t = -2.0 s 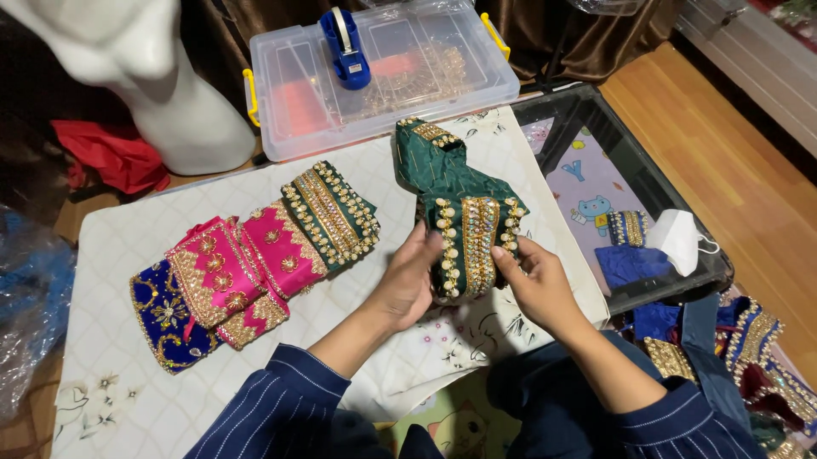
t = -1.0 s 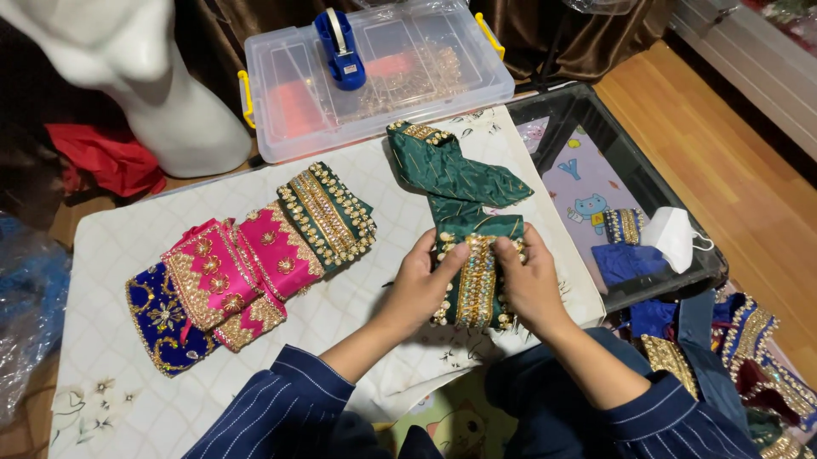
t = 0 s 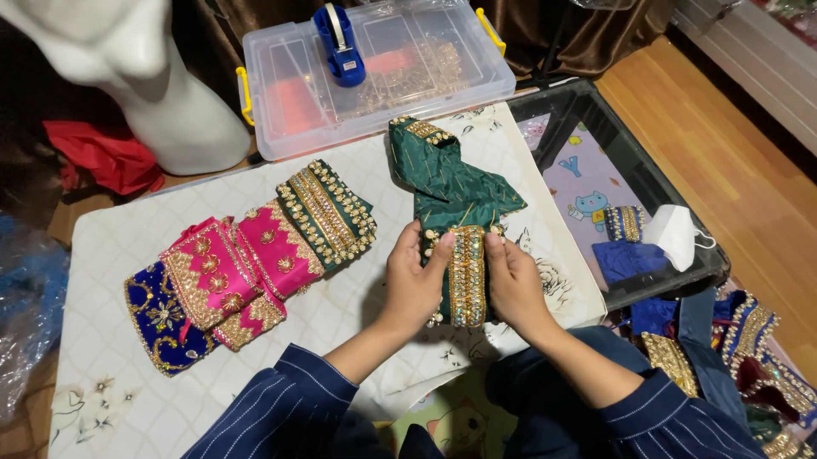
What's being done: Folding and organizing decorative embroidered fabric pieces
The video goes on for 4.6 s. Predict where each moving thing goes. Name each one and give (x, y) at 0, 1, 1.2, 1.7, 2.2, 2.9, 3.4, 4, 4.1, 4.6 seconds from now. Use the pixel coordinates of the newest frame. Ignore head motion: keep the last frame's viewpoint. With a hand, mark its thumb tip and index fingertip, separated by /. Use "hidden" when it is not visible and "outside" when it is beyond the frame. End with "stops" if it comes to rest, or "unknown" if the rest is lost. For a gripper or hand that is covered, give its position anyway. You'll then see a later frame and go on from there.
left hand: (455, 235)/(448, 216) (453, 240)/(449, 215) (454, 242)/(448, 217) (456, 245)/(446, 216) (464, 240)/(438, 205) (459, 235)/(432, 200) (482, 257)/(450, 214) (467, 243)/(463, 224) (465, 242)/(462, 226) (475, 253)/(457, 221)
right hand: (486, 231)/(479, 274) (522, 221)/(494, 244) (517, 218)/(500, 268) (470, 234)/(479, 249) (464, 286)/(478, 281) (464, 302)/(475, 293) (492, 223)/(474, 239) (489, 235)/(479, 253) (488, 232)/(482, 252) (495, 214)/(486, 249)

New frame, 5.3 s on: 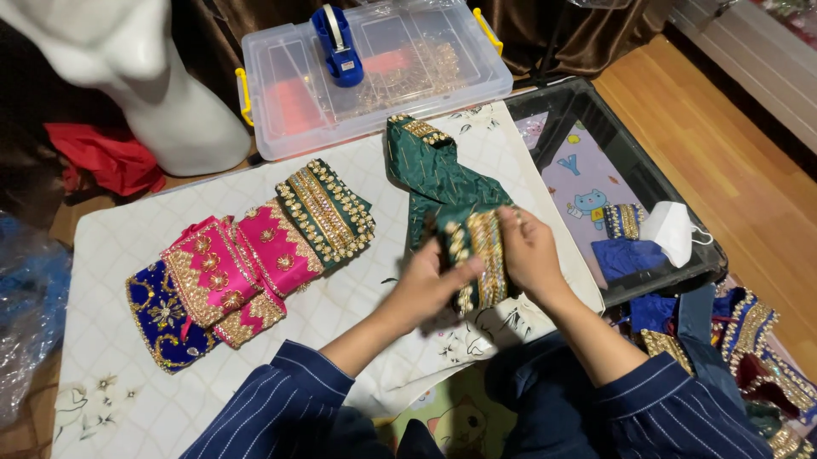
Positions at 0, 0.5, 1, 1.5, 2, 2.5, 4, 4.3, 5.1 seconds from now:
green fabric belt with gold beaded trim: (472, 237) (458, 254) (461, 250) (461, 250) (464, 252) (465, 252) (449, 231) (447, 231) (471, 256)
left hand: (488, 265)/(474, 249) (461, 238)/(460, 236) (463, 261)/(454, 234) (460, 256)/(450, 232) (466, 258)/(455, 235) (448, 245)/(454, 234) (438, 224)/(424, 209) (435, 218)/(424, 204) (470, 255)/(460, 229)
right hand: (502, 207)/(494, 231) (472, 244)/(474, 255) (490, 227)/(491, 267) (486, 225)/(477, 266) (487, 216)/(484, 266) (468, 228)/(477, 269) (425, 278)/(440, 306) (464, 266)/(466, 286) (495, 236)/(482, 258)

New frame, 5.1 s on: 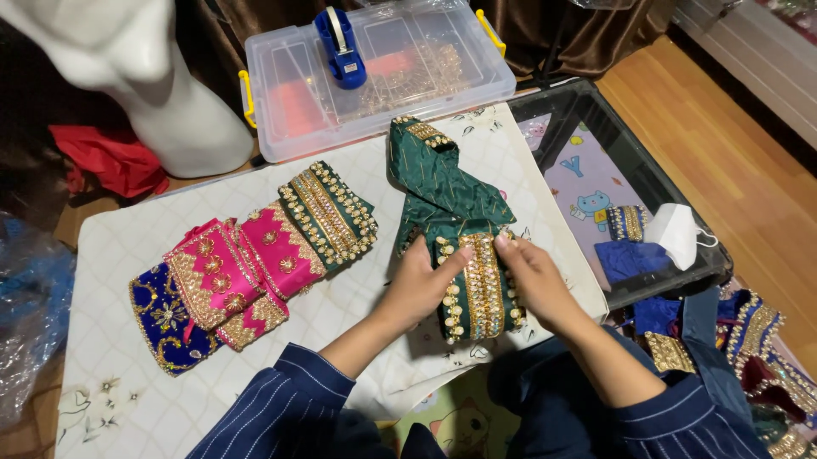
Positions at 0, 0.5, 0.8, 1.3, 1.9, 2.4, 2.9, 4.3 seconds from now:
left hand: (473, 255)/(463, 229) (458, 246)/(471, 245) (457, 247)/(450, 230) (449, 243)/(446, 240) (425, 221)/(449, 223) (473, 268)/(470, 224) (479, 268)/(472, 234) (471, 251)/(461, 219)
right hand: (498, 237)/(485, 258) (481, 231)/(486, 265) (494, 247)/(490, 271) (500, 260)/(477, 248) (506, 283)/(497, 270) (506, 268)/(511, 281) (506, 242)/(502, 246) (499, 225)/(487, 234)

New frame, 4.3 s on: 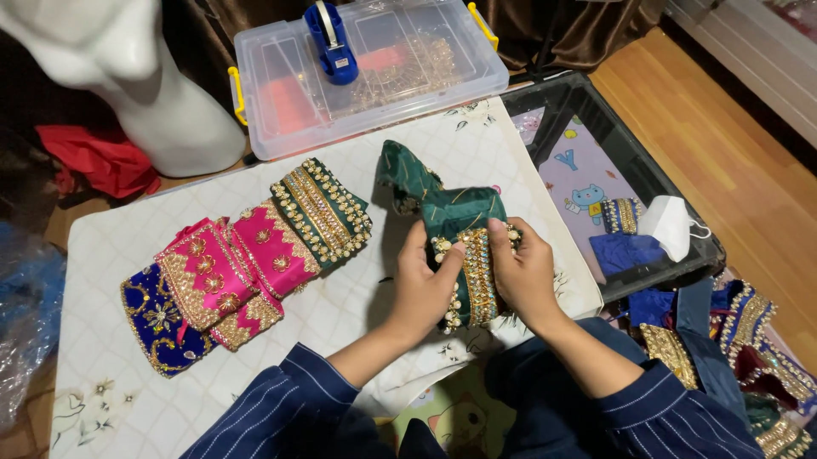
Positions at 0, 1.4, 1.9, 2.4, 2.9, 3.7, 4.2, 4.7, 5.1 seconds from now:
green fabric belt with gold beaded trim: (470, 252) (472, 259) (471, 257) (465, 257) (469, 255) (466, 259) (457, 257) (461, 264) (461, 283)
left hand: (466, 247)/(455, 216) (478, 240)/(474, 237) (469, 247)/(468, 225) (441, 231)/(453, 232) (474, 231)/(463, 219) (469, 239)/(465, 236) (436, 223)/(442, 232) (445, 230)/(443, 240) (422, 224)/(426, 222)
right hand: (494, 221)/(482, 231) (511, 228)/(486, 227) (507, 223)/(491, 233) (498, 232)/(475, 250) (505, 225)/(482, 232) (493, 221)/(475, 239) (513, 250)/(490, 204) (504, 296)/(462, 254) (489, 311)/(455, 281)

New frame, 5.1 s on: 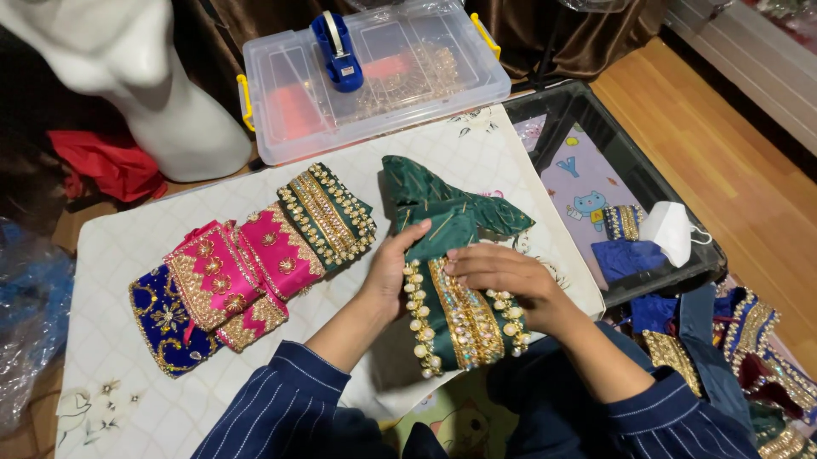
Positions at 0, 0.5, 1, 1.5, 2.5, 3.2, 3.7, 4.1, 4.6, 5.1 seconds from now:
green fabric belt with gold beaded trim: (462, 286) (474, 245) (476, 242) (478, 247) (469, 256) (462, 254) stops
left hand: (424, 228)/(428, 226) (421, 222)/(442, 220) (475, 271)/(470, 231) (470, 266)/(465, 233) (470, 243)/(450, 233) (440, 224)/(447, 231) (429, 232)/(428, 232) (455, 225)/(462, 226) (442, 217)/(452, 222) (452, 228)/(439, 220)
right hand: (490, 313)/(456, 283) (483, 281)/(484, 251) (486, 266)/(487, 249) (502, 230)/(503, 225) (495, 222)/(485, 246) (492, 227)/(476, 248) (476, 233)/(475, 232) (490, 229)/(471, 242) (482, 226)/(479, 238) (482, 233)/(483, 200)

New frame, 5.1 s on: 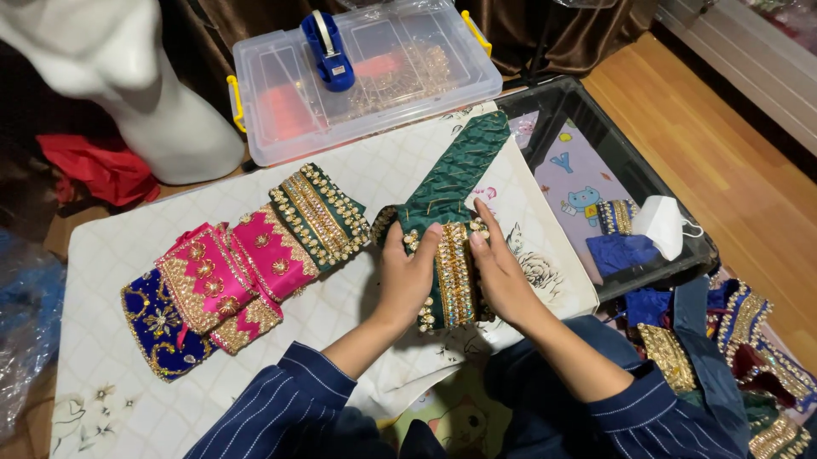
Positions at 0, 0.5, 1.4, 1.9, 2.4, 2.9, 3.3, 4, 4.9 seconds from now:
green fabric belt with gold beaded trim: (451, 252) (452, 253) (461, 244) (468, 242) (463, 248) (459, 246) (454, 260) (444, 265) (456, 251)
left hand: (445, 224)/(433, 216) (437, 223)/(429, 218) (425, 225)/(427, 211) (431, 215)/(435, 207) (432, 231)/(440, 217) (451, 226)/(447, 214) (451, 225)/(447, 219) (424, 222)/(426, 220) (451, 226)/(434, 216)
right hand: (474, 228)/(475, 196) (470, 226)/(473, 198) (492, 201)/(470, 237) (496, 197)/(477, 218) (485, 202)/(473, 214) (489, 208)/(476, 225) (476, 223)/(467, 256) (461, 230)/(448, 236) (476, 218)/(472, 243)

